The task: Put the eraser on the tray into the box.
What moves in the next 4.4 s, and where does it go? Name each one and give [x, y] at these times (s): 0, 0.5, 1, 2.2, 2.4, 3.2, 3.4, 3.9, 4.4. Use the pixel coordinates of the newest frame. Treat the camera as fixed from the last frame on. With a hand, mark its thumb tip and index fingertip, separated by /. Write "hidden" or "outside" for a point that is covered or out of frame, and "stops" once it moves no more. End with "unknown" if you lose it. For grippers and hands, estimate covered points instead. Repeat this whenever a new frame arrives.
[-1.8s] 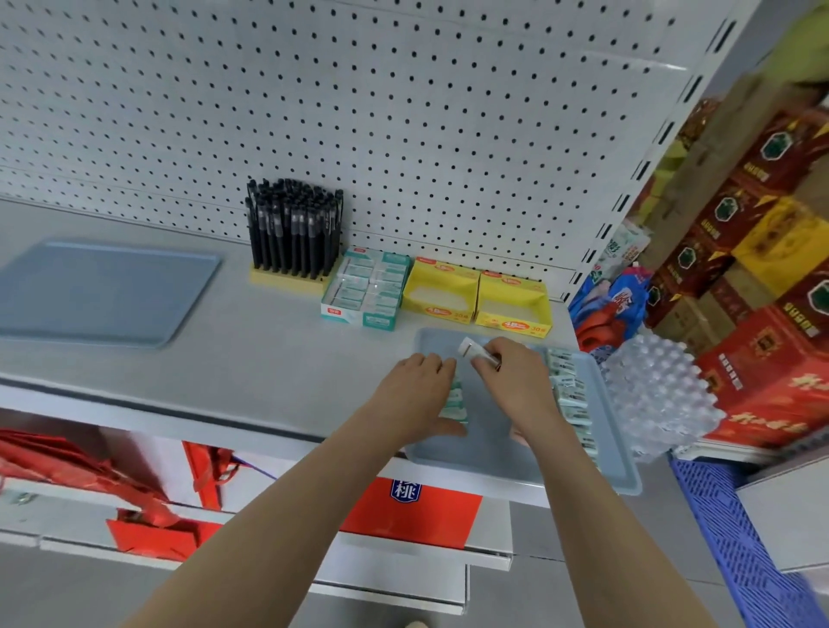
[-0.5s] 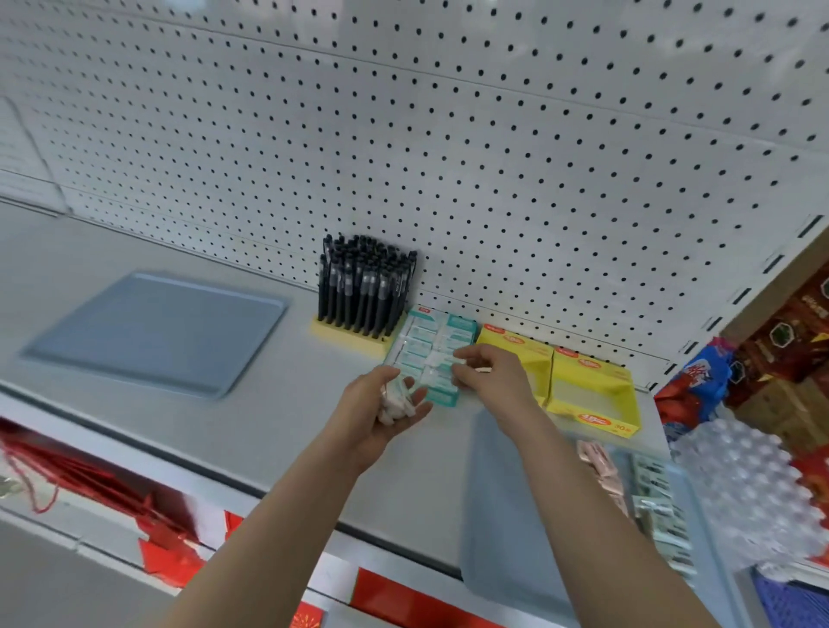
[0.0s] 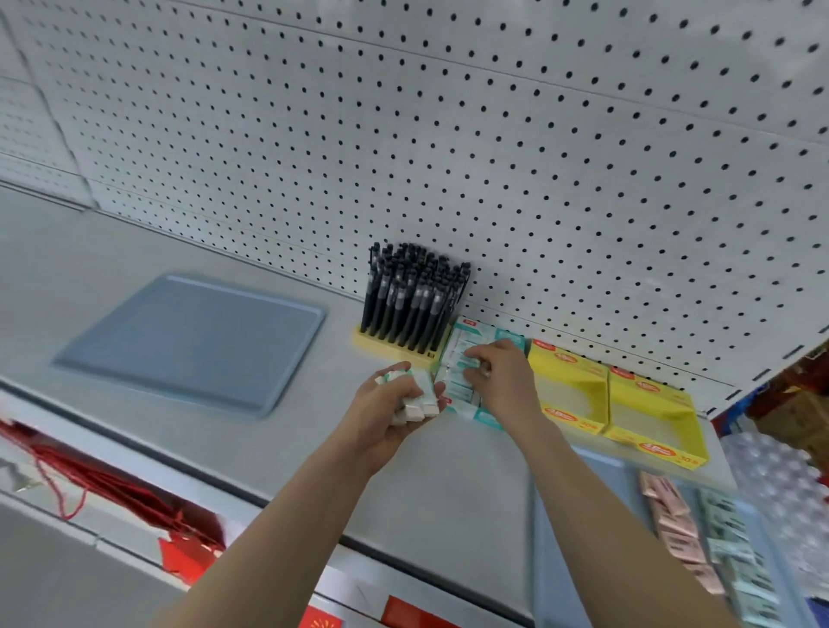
bunch of white and teal erasers: [414, 396] [418, 390] [422, 391] [413, 399] [416, 391] [417, 395] [428, 391] [445, 386] [445, 390]
left hand: [421, 393]/[417, 368] [447, 385]/[426, 368] [434, 392]/[426, 365] [422, 386]/[416, 365] [413, 394]/[414, 362] [429, 380]/[424, 370] [433, 380]/[433, 375] [435, 386]/[450, 378] [449, 396]/[436, 379]
right hand: [469, 372]/[468, 354] [473, 361]/[474, 360] [502, 386]/[503, 367] [486, 363]/[481, 355] [464, 394]/[466, 376] [495, 358]/[484, 352] [507, 390]/[511, 372] [495, 391]/[499, 376] [471, 381]/[474, 383]

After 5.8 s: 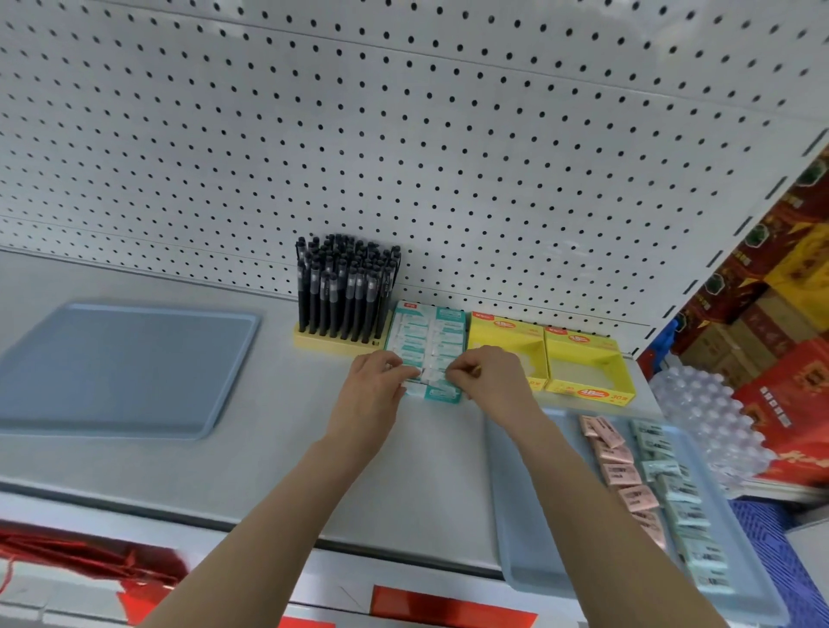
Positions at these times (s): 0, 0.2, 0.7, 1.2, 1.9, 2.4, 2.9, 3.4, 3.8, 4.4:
bunch of pink erasers: [610, 447] [610, 447] [610, 447] [610, 447] [610, 447] [610, 447] [582, 460] [568, 412] [554, 414] [451, 353]
left hand: [394, 400]/[411, 376] [391, 404]/[417, 374] [379, 413]/[411, 380] [408, 399]/[410, 360] [575, 446]/[575, 413] [576, 448]/[568, 430] [559, 457]/[544, 424] [553, 419]/[539, 393] [554, 423]/[548, 412] [459, 359]/[463, 351]
right hand: [452, 374]/[448, 375] [441, 375]/[441, 370] [445, 393]/[442, 389] [448, 378]/[454, 384] [641, 408]/[620, 400] [618, 412]/[598, 407] [592, 478]/[579, 447] [573, 416]/[568, 403] [573, 398]/[562, 397] [500, 342]/[495, 330]

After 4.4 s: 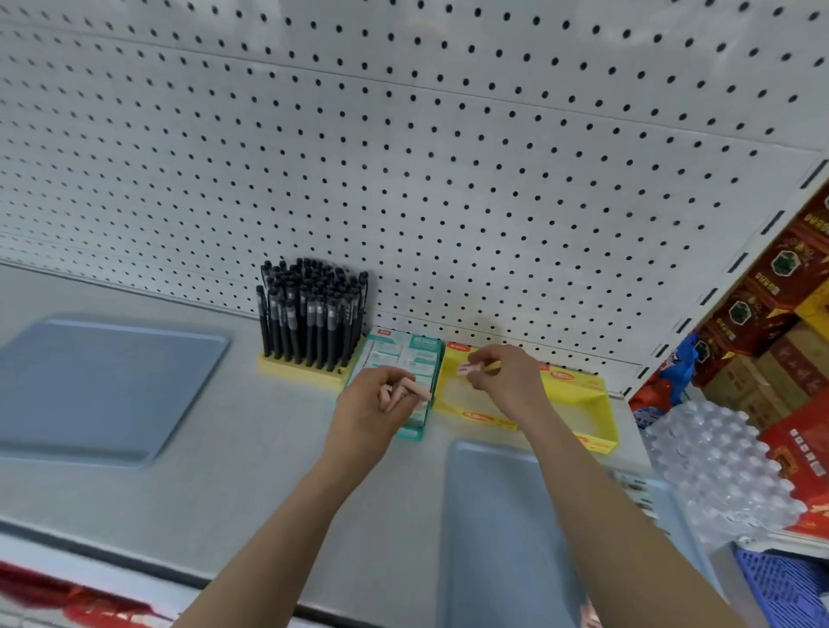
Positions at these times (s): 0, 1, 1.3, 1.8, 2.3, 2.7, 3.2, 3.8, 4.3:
left hand: [416, 396]/[418, 389] [425, 375]/[422, 358] [414, 379]/[418, 377] [411, 392]/[420, 382] [414, 387]/[420, 376] [416, 388]/[421, 375] [418, 379]/[418, 377] [436, 386]/[434, 381] [420, 380]/[421, 386]
right hand: [472, 376]/[467, 363] [455, 365]/[454, 360] [489, 376]/[485, 371] [453, 388]/[448, 371] [456, 392]/[451, 385] [451, 390]/[451, 380] [466, 381]/[462, 367] [458, 394]/[457, 374] [478, 366]/[475, 362]

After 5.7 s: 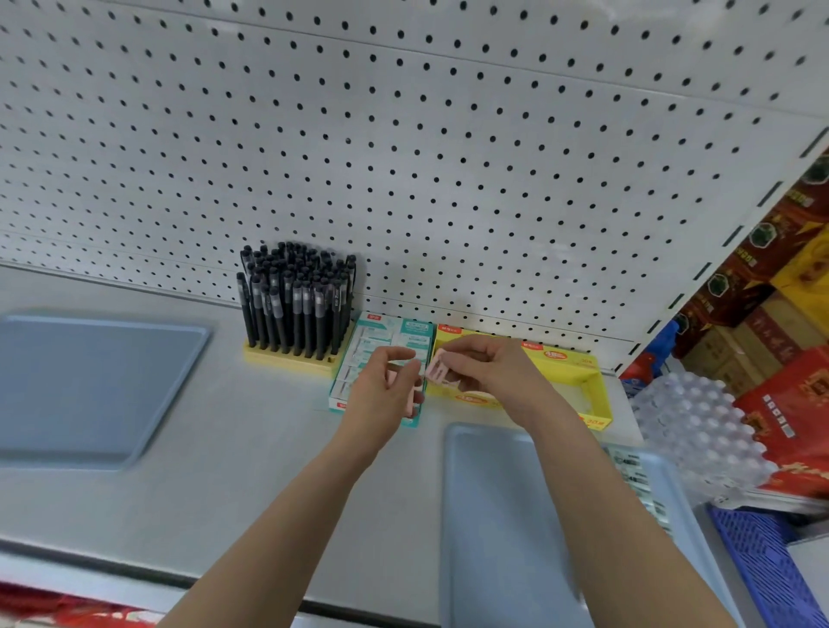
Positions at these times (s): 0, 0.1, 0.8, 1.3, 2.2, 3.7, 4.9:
bunch of pink erasers: [404, 386] [404, 393] [405, 375] [403, 377] [398, 372] [414, 372] [454, 369]
left hand: [418, 360]/[414, 355] [410, 352]/[411, 356] [431, 386]/[411, 345] [430, 387]/[403, 347] [401, 371]/[399, 335] [421, 373]/[429, 362] [432, 390]/[436, 372]
right hand: [444, 360]/[440, 354] [465, 354]/[459, 344] [482, 365]/[470, 362] [485, 366]/[471, 363] [481, 375]/[477, 367] [469, 386]/[470, 379] [473, 375]/[470, 365]

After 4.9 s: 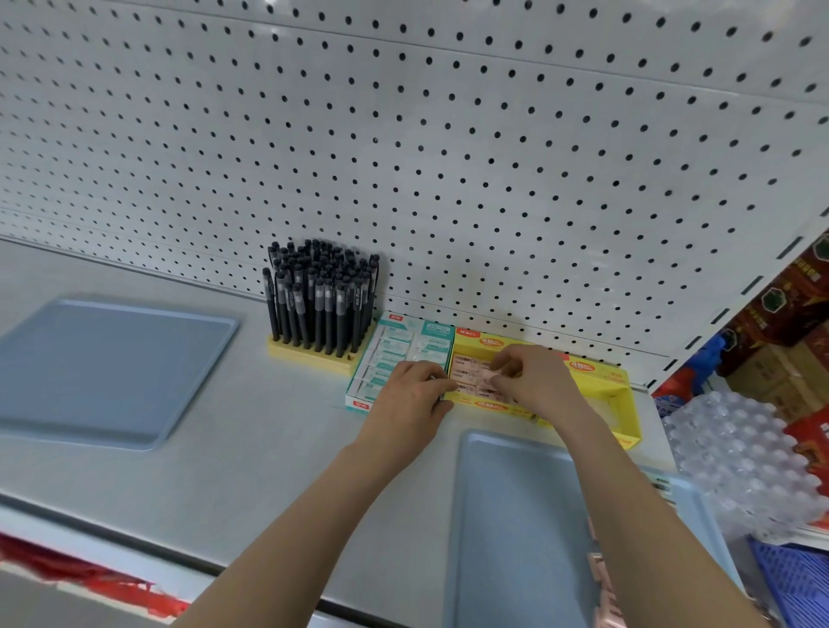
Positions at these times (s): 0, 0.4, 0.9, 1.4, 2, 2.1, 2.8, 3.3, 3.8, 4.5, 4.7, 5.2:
bunch of pink erasers: [602, 594] [602, 594] [602, 594] [602, 594] [602, 594] [602, 594] [565, 546] [541, 514] [453, 394] [434, 372] [434, 368] [421, 367]
pink eraser: hidden hidden hidden hidden [612, 531] [612, 531] [593, 514] [562, 435] [527, 376] [491, 365] [489, 364] hidden
left hand: [449, 395]/[454, 376] [447, 398]/[454, 379] [446, 398]/[453, 378] [445, 400]/[452, 384] [546, 499]/[543, 462] [608, 569]/[589, 508] [570, 621]/[552, 578] [540, 523]/[538, 496] [495, 398]/[479, 395] [442, 364]/[442, 347] [441, 363]/[441, 352] [437, 358]/[433, 346]
right hand: [493, 382]/[490, 372] [496, 356]/[491, 347] [474, 369]/[481, 360] [476, 363]/[470, 361] [582, 459]/[571, 454] [594, 482]/[583, 475] [583, 514]/[582, 504] [564, 440]/[553, 414] [536, 375]/[529, 358] [496, 370]/[490, 364] [490, 365]/[490, 367] [486, 339]/[479, 335]

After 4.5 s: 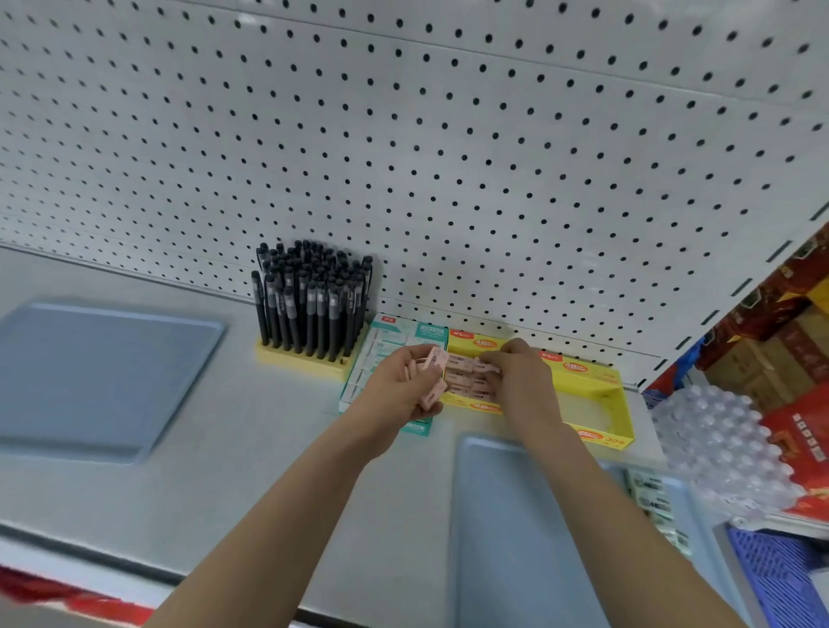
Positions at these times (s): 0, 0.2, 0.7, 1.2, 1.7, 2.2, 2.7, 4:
bunch of pink erasers: [429, 375] [429, 371] [416, 371] [409, 365] [410, 361] [415, 368] stops
left hand: [438, 368]/[438, 351] [438, 367]/[436, 356] [433, 363]/[429, 350] [422, 376]/[418, 350] [427, 367]/[424, 346] [433, 382]/[424, 352] [434, 380]/[428, 361] [427, 368]/[427, 356]
right hand: [491, 372]/[484, 366] [485, 367]/[485, 369] [482, 342]/[475, 338] [460, 371]/[460, 369] [477, 347]/[472, 341] [482, 386]/[486, 375] [486, 384]/[487, 371] [480, 389]/[472, 377]

